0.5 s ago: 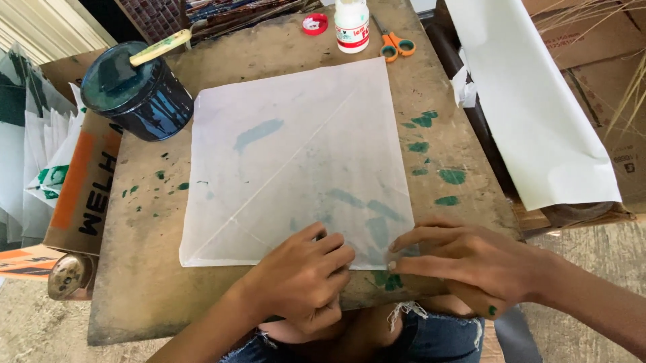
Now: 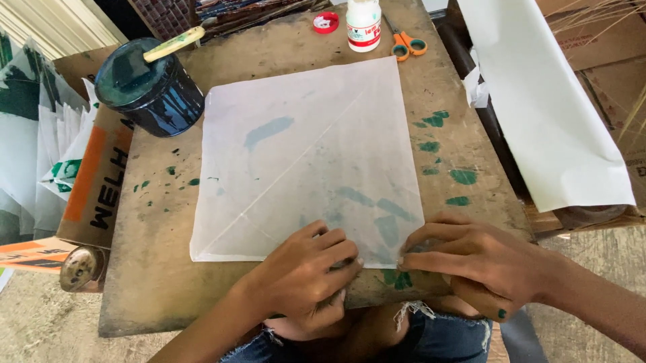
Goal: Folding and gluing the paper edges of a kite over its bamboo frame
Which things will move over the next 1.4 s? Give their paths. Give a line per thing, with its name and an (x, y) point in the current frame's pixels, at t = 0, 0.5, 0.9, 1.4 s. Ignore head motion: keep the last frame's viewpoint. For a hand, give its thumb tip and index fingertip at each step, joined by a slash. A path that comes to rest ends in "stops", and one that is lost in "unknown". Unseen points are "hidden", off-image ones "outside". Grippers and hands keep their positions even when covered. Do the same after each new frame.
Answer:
white paper kite with bamboo frame: (308, 168) (302, 171) (293, 173) (301, 174)
left hand: (347, 289)/(356, 269) (320, 284)/(334, 263) (272, 236)/(257, 241) (296, 168)/(273, 182)
right hand: (438, 295)/(399, 267) (416, 275)/(380, 265) (352, 229)/(338, 219) (380, 76)/(362, 61)

